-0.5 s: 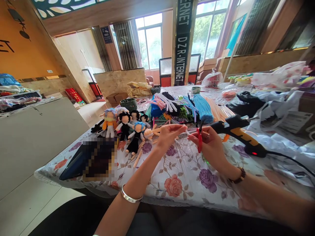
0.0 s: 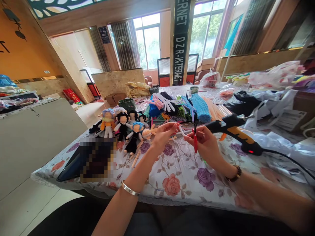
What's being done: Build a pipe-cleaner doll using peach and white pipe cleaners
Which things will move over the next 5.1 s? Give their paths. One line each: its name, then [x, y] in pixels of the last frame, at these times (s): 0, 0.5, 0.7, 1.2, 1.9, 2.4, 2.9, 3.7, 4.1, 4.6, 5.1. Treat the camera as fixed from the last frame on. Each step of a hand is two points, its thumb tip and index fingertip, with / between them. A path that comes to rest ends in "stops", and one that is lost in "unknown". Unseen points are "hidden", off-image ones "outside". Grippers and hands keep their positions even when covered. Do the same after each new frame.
red-handled cutting pliers: [195, 137] [194, 139] [195, 139] [194, 139] [194, 139] [195, 138] [194, 139] [196, 137] [196, 137] [194, 139] [188, 146]
white pipe cleaner: [182, 131] [181, 134] [180, 134] [180, 134] [179, 134] [181, 133] [180, 135] [183, 130] [184, 129] [185, 128] [170, 124]
left hand: [180, 125]/[180, 127] [179, 126]/[179, 130] [179, 127]/[179, 131] [181, 127]/[179, 131] [180, 128]/[179, 133] [180, 127]/[180, 132] [181, 129]/[180, 133] [188, 132]/[184, 135] [185, 130]/[184, 135] [185, 130]/[183, 133] [173, 124]/[170, 127]
right hand: [185, 138]/[194, 135] [184, 140]/[192, 136] [184, 139]/[192, 136] [184, 140]/[192, 137] [184, 140]/[192, 137] [184, 140]/[193, 136] [183, 141]/[192, 137] [184, 138]/[194, 134] [184, 139]/[194, 134] [184, 139]/[193, 136] [179, 148]/[184, 147]

